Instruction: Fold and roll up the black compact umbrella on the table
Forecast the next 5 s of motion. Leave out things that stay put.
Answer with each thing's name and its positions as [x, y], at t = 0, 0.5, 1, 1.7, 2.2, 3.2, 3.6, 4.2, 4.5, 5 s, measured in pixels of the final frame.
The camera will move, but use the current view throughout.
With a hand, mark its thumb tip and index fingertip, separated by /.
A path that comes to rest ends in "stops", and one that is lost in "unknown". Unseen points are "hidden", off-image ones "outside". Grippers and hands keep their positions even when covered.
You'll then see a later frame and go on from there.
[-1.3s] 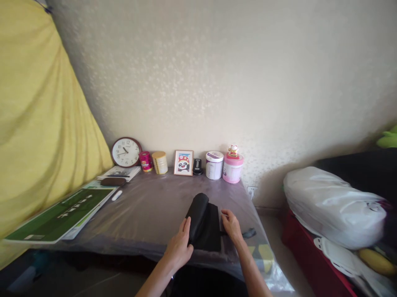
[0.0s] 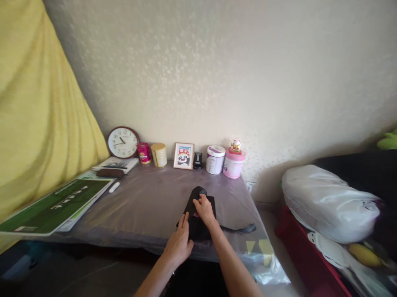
right hand: [195, 200]/[196, 194] [191, 203]/[188, 204] [191, 204]/[186, 203] [195, 191]/[191, 192] [216, 202]/[213, 201] [196, 202]/[198, 196] [191, 204]/[189, 202] [189, 208]/[184, 208] [190, 197]/[186, 199] [214, 197]/[211, 196]

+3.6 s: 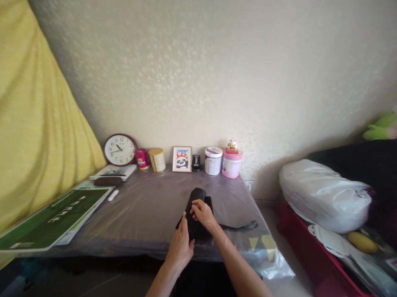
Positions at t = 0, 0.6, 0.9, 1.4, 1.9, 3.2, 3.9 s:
left hand: [189, 240]/[186, 213] [188, 240]/[187, 217] [187, 241]/[186, 219] [188, 240]/[185, 218] [187, 239]/[184, 217] [188, 239]/[185, 217] [194, 246]/[194, 221]
right hand: [193, 206]/[190, 204] [191, 210]/[186, 210] [192, 199]/[187, 202] [215, 197]/[212, 196] [207, 199]/[203, 203] [206, 206]/[202, 202] [196, 203]/[204, 199]

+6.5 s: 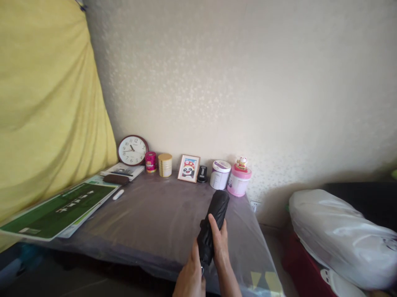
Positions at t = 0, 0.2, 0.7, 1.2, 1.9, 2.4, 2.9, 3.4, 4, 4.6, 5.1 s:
black compact umbrella: [212, 229] [212, 231] [211, 233] [210, 233] [209, 236] [207, 236] [204, 235] [202, 237] [202, 237] [199, 238] [199, 236]
left hand: [204, 280]/[198, 239] [208, 276]/[202, 237] [202, 282]/[198, 238] [200, 283]/[196, 237] [202, 281]/[196, 236] [200, 275]/[194, 234] [197, 260]/[196, 230] [192, 261]/[200, 235] [191, 262]/[200, 240] [188, 269]/[189, 237] [177, 272]/[191, 239]
right hand: [212, 217]/[213, 214] [214, 217]/[212, 215] [211, 219]/[213, 217] [209, 221]/[213, 218] [209, 224]/[209, 221] [205, 226]/[207, 221] [207, 230]/[212, 222] [208, 239]/[206, 237] [203, 231]/[201, 232] [204, 220]/[201, 218] [204, 230]/[200, 226]

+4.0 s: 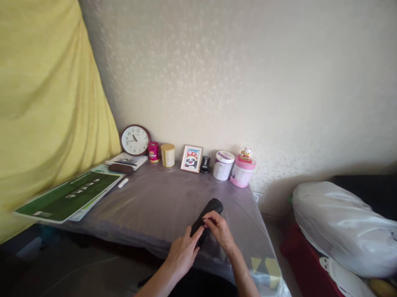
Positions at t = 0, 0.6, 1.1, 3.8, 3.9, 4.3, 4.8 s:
black compact umbrella: [205, 224] [201, 225] [201, 224] [202, 218] [205, 220] [214, 227] [215, 228]
left hand: [193, 246]/[202, 227] [191, 252]/[192, 224] [181, 255]/[194, 226] [193, 243]/[193, 230] [192, 245]/[193, 226] [190, 249]/[193, 220] [189, 255]/[195, 223]
right hand: [205, 219]/[203, 220] [206, 209]/[203, 207] [207, 218]/[202, 215] unknown

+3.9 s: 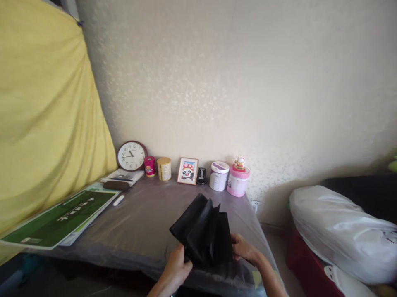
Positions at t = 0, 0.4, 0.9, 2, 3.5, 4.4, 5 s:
black compact umbrella: [203, 233] [212, 241] [213, 242] [208, 241] [212, 242] [207, 240] [207, 240]
left hand: [190, 263]/[191, 241] [188, 267]/[190, 235] [187, 275]/[192, 238] [192, 279]/[201, 241] [190, 280]/[198, 240] [190, 279]/[195, 243] [196, 269]/[200, 245]
right hand: [229, 252]/[226, 252] [245, 235]/[242, 235] [218, 216]/[213, 214] [196, 218]/[195, 221] [232, 232]/[232, 233] [199, 222]/[202, 215] [195, 221]/[192, 225]

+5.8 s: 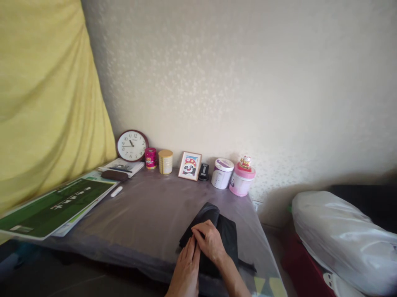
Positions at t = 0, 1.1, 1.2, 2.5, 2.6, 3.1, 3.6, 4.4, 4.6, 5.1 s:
left hand: [191, 276]/[199, 240] [189, 276]/[199, 240] [189, 274]/[199, 240] [191, 270]/[196, 244] [190, 270]/[194, 242] [198, 264]/[201, 242] [194, 266]/[201, 239] [194, 266]/[198, 237] [195, 265]/[197, 237] [189, 274]/[196, 237]
right hand: [195, 228]/[190, 231] [226, 214]/[224, 211] [237, 224]/[236, 223] [202, 214]/[204, 210] [201, 214]/[202, 210] [196, 217]/[193, 221] [201, 223]/[196, 220] [209, 212]/[206, 208] [229, 216]/[228, 213] [230, 227]/[229, 229]

